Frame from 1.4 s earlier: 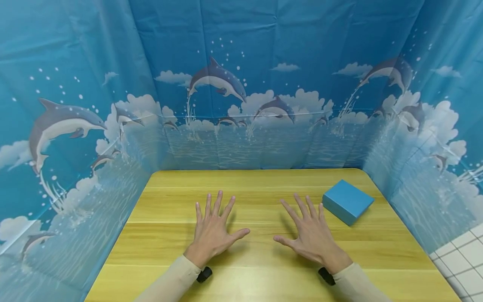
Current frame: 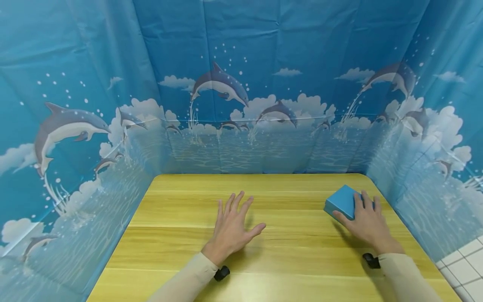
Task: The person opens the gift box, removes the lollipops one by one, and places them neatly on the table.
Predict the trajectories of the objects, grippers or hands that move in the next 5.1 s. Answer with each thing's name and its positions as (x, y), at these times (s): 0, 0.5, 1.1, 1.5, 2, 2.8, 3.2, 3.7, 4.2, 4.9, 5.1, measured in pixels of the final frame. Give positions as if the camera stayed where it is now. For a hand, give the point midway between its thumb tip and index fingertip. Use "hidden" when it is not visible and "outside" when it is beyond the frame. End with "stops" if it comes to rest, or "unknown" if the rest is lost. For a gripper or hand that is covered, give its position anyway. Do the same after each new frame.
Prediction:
blue gift box lid: (348, 202) (347, 202) (341, 204) (332, 207) (318, 210) (295, 215) (287, 217) (280, 218) (275, 220) (266, 223) (263, 224)
blue gift box base: (346, 209) (346, 209) (339, 211) (330, 214) (316, 217) (293, 221) (286, 224) (279, 225) (274, 227) (265, 229) (262, 231)
left hand: (266, 210) (273, 209) (283, 208) (289, 210) (294, 213) (293, 217) (287, 221) (279, 223) (275, 225) (265, 230) (262, 232)
right hand: (353, 202) (355, 203) (350, 208) (340, 211) (324, 214) (300, 220) (293, 223) (286, 224) (281, 225) (272, 227) (269, 228)

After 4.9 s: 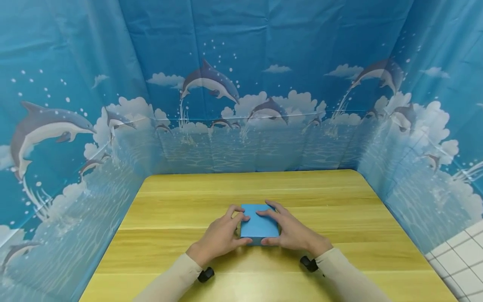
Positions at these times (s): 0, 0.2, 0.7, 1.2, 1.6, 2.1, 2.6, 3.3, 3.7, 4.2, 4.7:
blue gift box lid: (259, 221) (256, 223) (251, 225) (250, 225) (252, 224) (256, 231) (257, 233) (258, 232) (257, 231) (257, 229) (257, 224)
blue gift box base: (259, 228) (256, 229) (251, 232) (250, 231) (252, 231) (256, 237) stops
left hand: (259, 228) (255, 230) (251, 233) (250, 232) (252, 232) (255, 241) (253, 234) (253, 232) (252, 231) (252, 229) (251, 226)

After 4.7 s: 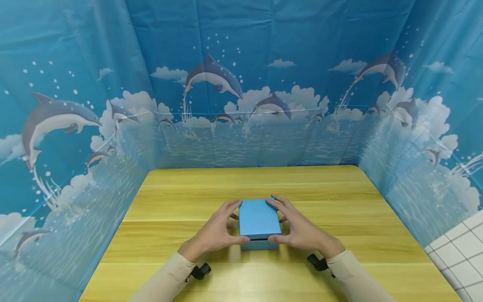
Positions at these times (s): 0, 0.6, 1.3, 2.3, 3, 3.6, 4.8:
blue gift box lid: (259, 217) (254, 208) (242, 202) (224, 195) (218, 192) (208, 199) (206, 209)
left hand: (254, 218) (247, 210) (235, 197) (218, 190) (212, 191) (205, 197) (200, 213)
right hand: (274, 217) (273, 202) (263, 198) (247, 192) (240, 198) (230, 206) (222, 216)

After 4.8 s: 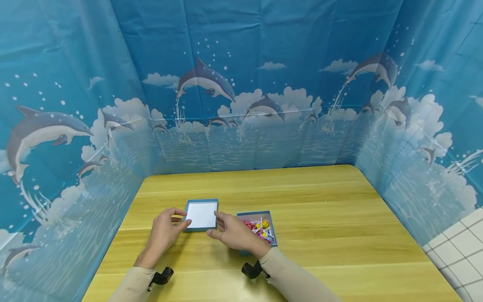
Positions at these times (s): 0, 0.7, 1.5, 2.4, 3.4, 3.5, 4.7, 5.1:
left hand: (196, 219) (221, 215) (249, 224) stops
right hand: (218, 221) (228, 215) (246, 218) (250, 233) (251, 237) (251, 237) (250, 235) (251, 233)

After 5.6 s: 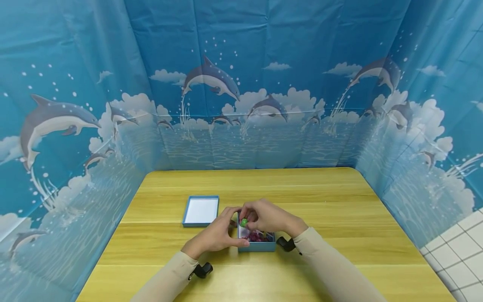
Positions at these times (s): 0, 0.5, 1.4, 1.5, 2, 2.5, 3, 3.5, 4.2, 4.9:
green lollipop: (244, 222) (249, 215) (263, 207) (264, 206) (273, 205) (278, 207) stops
right hand: (250, 223) (251, 217) (266, 209) (267, 209) (275, 207) (282, 209) (285, 211) (285, 211) (284, 209) (283, 207)

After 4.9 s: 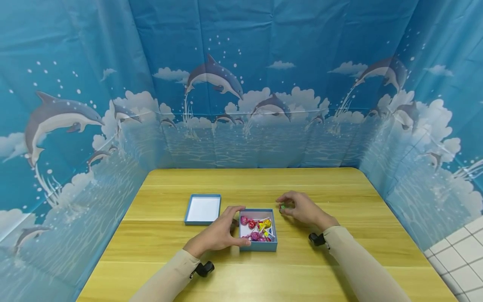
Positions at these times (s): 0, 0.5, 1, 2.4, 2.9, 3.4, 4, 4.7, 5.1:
pink lollipop: (261, 238) (261, 238) (261, 238) (261, 238) (260, 239) (260, 236) (261, 228) (261, 218) (267, 214)
right hand: (286, 207) (281, 205) (275, 209) (263, 233) (264, 234) (264, 229) (269, 221) (278, 216) (286, 215)

